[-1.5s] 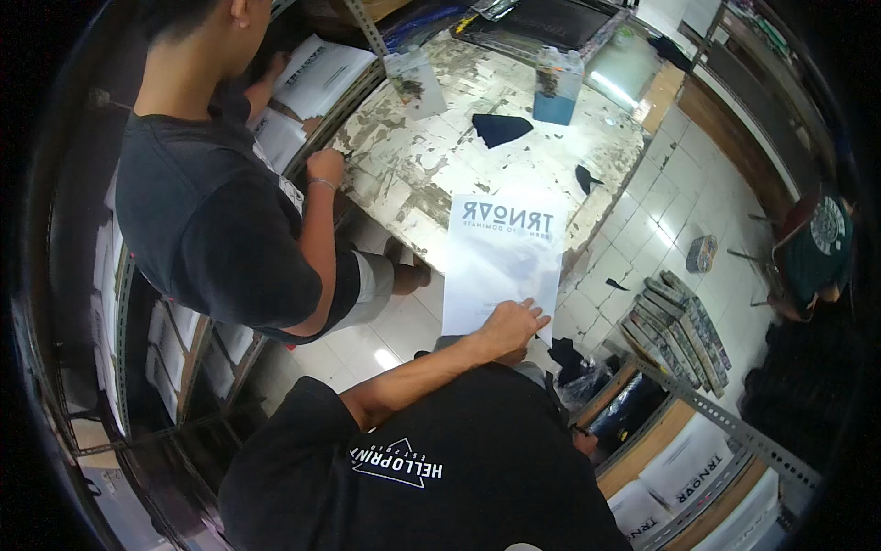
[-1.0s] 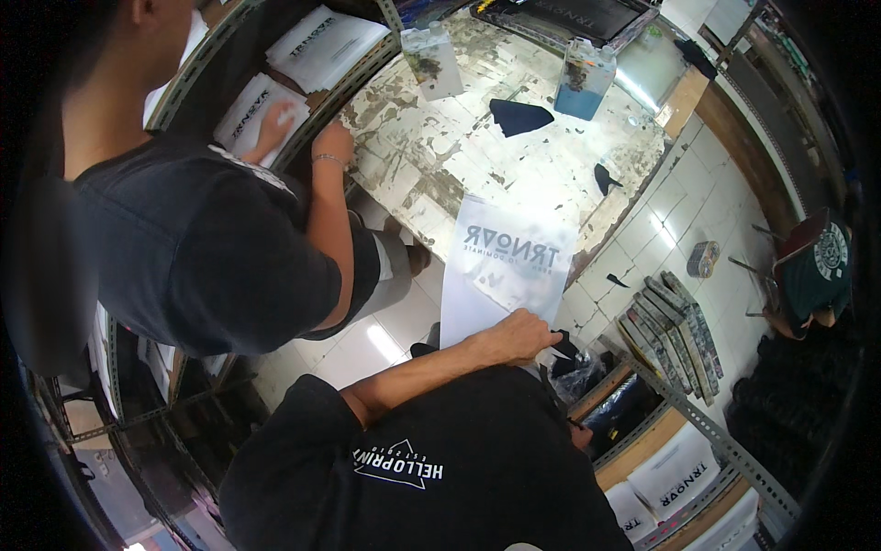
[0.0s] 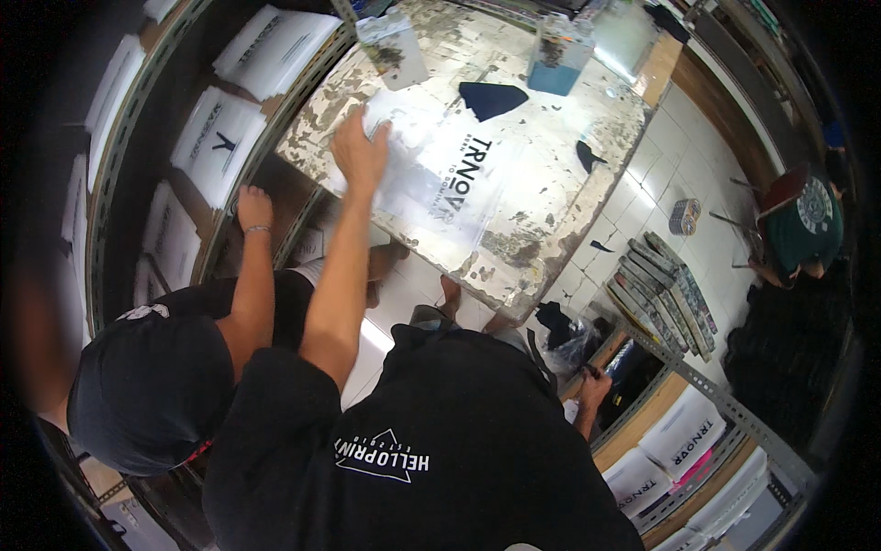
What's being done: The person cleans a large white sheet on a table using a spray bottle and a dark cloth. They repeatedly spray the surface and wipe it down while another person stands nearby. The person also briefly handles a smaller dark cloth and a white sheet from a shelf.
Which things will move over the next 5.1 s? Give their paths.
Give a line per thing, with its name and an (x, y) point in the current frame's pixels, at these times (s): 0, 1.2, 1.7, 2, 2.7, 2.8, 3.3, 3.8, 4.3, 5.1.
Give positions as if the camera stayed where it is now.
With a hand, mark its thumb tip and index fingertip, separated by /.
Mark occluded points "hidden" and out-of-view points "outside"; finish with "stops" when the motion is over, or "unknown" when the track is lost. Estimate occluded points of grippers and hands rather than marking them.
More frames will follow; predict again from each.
small dark cloth wad: (593, 372) (482, 235) (494, 211) (495, 210) (488, 225) (482, 235) (468, 231) (482, 214) (557, 202) (526, 111)
clear plastic solvent bottle: (392, 50) (392, 50) (392, 50) (392, 50) (392, 50) (392, 50) (392, 50) (392, 50) (392, 50) (418, 49)
left hand: (388, 127)/(363, 108) (479, 254)/(429, 216) (482, 251)/(432, 215) (481, 250)/(431, 214) (480, 255)/(433, 217) (481, 255)/(433, 218) (478, 253)/(431, 216) (484, 255)/(433, 217) (453, 197)/(414, 173) (422, 71)/(404, 44)
right hand: (583, 370)/(587, 366) (486, 230)/(486, 227) (492, 222)/(494, 216) (493, 220)/(495, 215) (487, 230)/(488, 222) (485, 232)/(486, 225) (472, 231)/(474, 225) (482, 216)/(486, 212) (554, 208)/(558, 202) (528, 118)/(534, 108)

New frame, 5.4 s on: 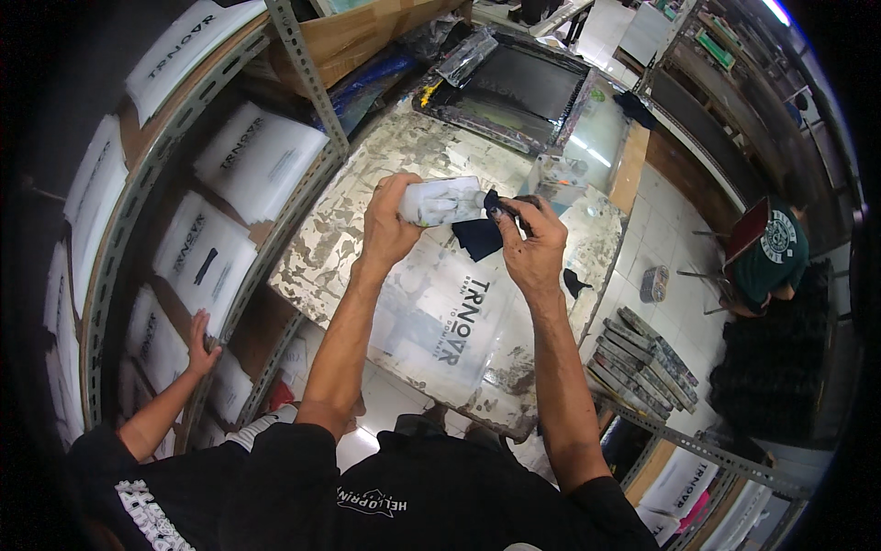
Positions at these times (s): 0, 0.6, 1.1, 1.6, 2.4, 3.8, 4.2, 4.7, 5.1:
small dark cloth wad: (494, 204) (488, 203) (465, 144) (515, 297) (492, 347) (490, 355) (487, 359) (492, 346) (466, 367)
clear plastic solvent bottle: (440, 201) (400, 172) (426, 156) (413, 180) hidden (408, 204) stops
left hand: (426, 214)/(418, 184) (407, 189)/(425, 167) (431, 178)/(411, 154) (414, 183)/(368, 166) (484, 383)/(456, 365) (484, 382)/(456, 365) (481, 385)/(455, 365) (482, 383)/(449, 364) (479, 378)/(446, 362)
right hand: (499, 215)/(503, 202) (487, 207)/(489, 198) (469, 151)/(474, 146) (519, 303)/(520, 293) (491, 360)/(488, 354) (491, 364)/(488, 358) (492, 365)/(488, 359) (494, 354)/(491, 348) (471, 371)/(468, 365)

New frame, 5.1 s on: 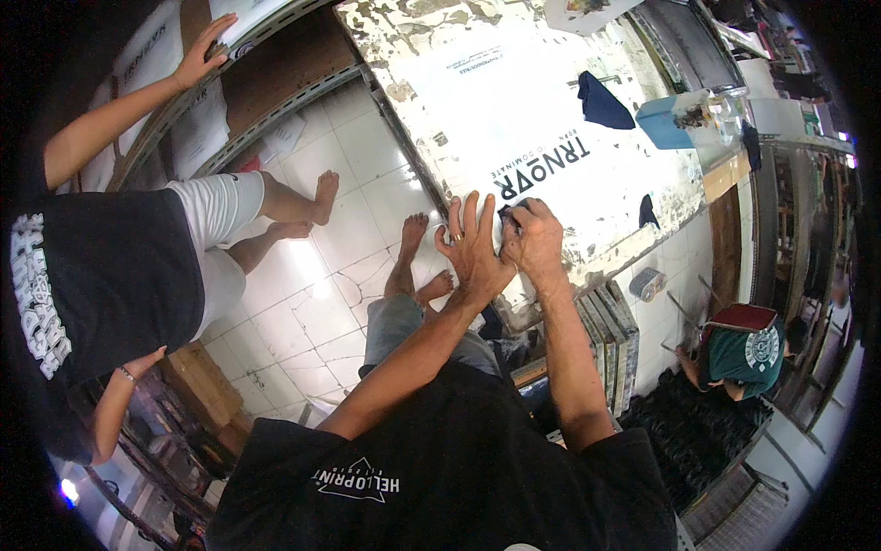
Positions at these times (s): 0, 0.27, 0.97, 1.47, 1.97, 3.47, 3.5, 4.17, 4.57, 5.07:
small dark cloth wad: (507, 215) (510, 213) (524, 231) (512, 230) (537, 215) (537, 212) (524, 217) (516, 208) (532, 236) (559, 230)
left hand: (510, 236)/(489, 196) (514, 239)/(490, 198) (509, 245)/(489, 198) (506, 247)/(489, 199) (507, 246)/(489, 198) (508, 244)/(488, 196) (508, 244)/(488, 196) (508, 242)/(486, 195) (499, 239)/(477, 191) (449, 215)/(432, 159)
right hand: (510, 222)/(510, 214) (517, 217)/(519, 210) (535, 232)/(536, 223) (524, 233)/(523, 225) (539, 227)/(537, 218) (537, 222)/(535, 216) (527, 227)/(525, 222) (521, 213)/(517, 206) (541, 244)/(542, 234) (553, 235)/(559, 228)

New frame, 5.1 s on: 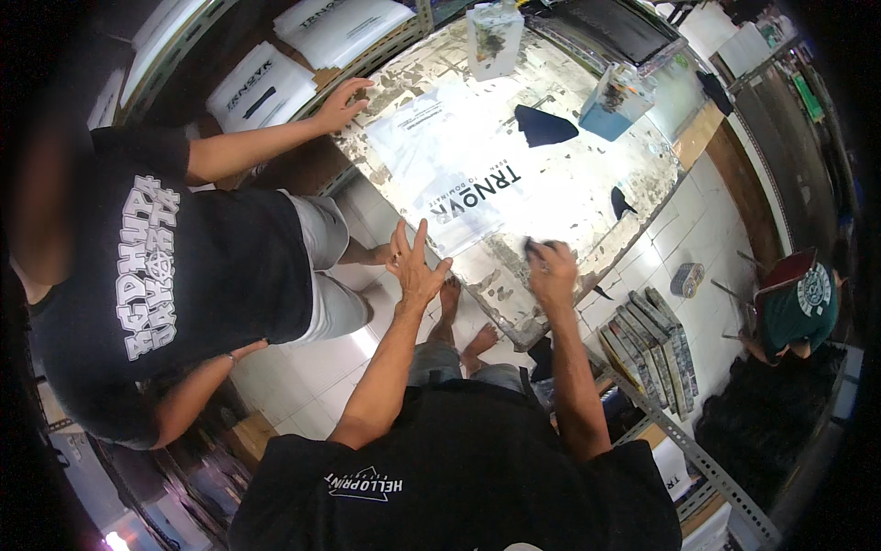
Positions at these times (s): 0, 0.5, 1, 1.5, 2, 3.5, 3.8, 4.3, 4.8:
small dark cloth wad: (531, 248) (587, 161) (591, 179) (595, 198) stops
navy cloth piece: (544, 127) (544, 127) (544, 131) (590, 118) (548, 250) (569, 249) (568, 239) (650, 82) (653, 90)
left hand: (450, 265)/(423, 224) (461, 263)/(430, 226) (466, 266)/(436, 227) (468, 262)/(437, 225) (467, 264)/(437, 226) (461, 268)/(430, 227) (461, 267)/(424, 225) (603, 127)/(576, 74) (615, 113)/(606, 79)
right hand: (536, 255)/(537, 247) (571, 170)/(575, 157) (552, 135)/(560, 132) (611, 110)/(612, 112) (548, 266)/(552, 237) (559, 269)/(567, 250) (567, 249)/(577, 232) (659, 93)/(658, 81) (655, 101)/(658, 90)

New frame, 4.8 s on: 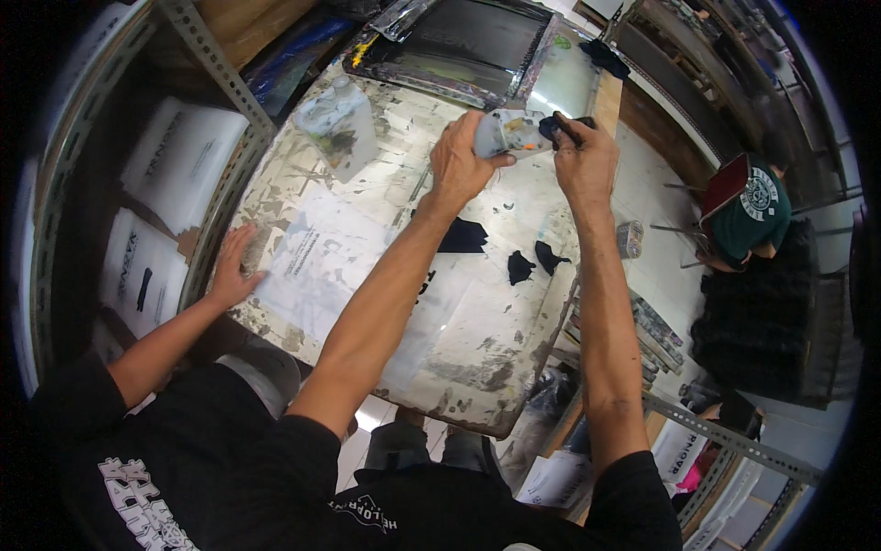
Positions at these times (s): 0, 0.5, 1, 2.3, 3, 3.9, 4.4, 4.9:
plastic bottle of blue liquid: (507, 135) (439, 125) (473, 127) stops
navy cloth piece: (555, 127) (527, 166) (548, 129) (415, 342) (411, 337) (428, 336) (433, 328) (395, 366)
left hand: (510, 160)/(488, 122) (473, 138)/(498, 117) (494, 145)/(485, 106) (412, 381)/(371, 359) stops
right hand: (557, 133)/(557, 115) (529, 161)/(530, 150) (546, 129)/(547, 127) (420, 357)/(408, 348) (416, 348)/(407, 337) (434, 347)/(424, 341) (430, 345)/(422, 341) (405, 367)/(397, 361)

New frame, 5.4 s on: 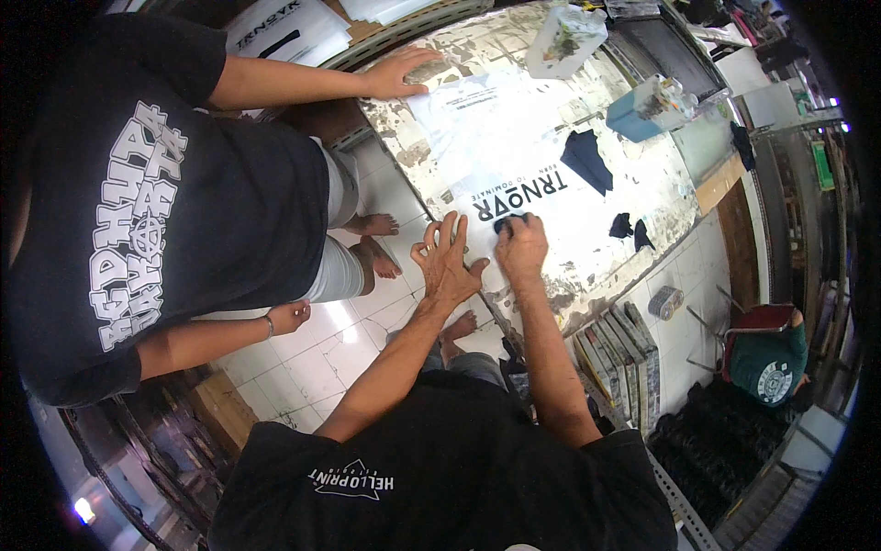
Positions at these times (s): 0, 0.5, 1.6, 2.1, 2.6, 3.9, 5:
navy cloth piece: (505, 226) (487, 246) (596, 292) (595, 378) (500, 448) (271, 480) (259, 472)
white sheet with partial print: hidden hidden hidden hidden (513, 476) (479, 449) (477, 454)
left hand: (480, 264)/(464, 220) (479, 264)/(463, 219) (447, 245)/(432, 198) (442, 290)/(428, 298) (568, 336)/(559, 335) (473, 426)/(467, 423) (489, 433)/(495, 433)
right hand: (499, 232)/(499, 227) (494, 251)/(493, 247) (592, 293)/(602, 285) (594, 380)/(599, 376) (498, 450)/(502, 450) (272, 477)/(274, 477) (259, 472)/(260, 471)

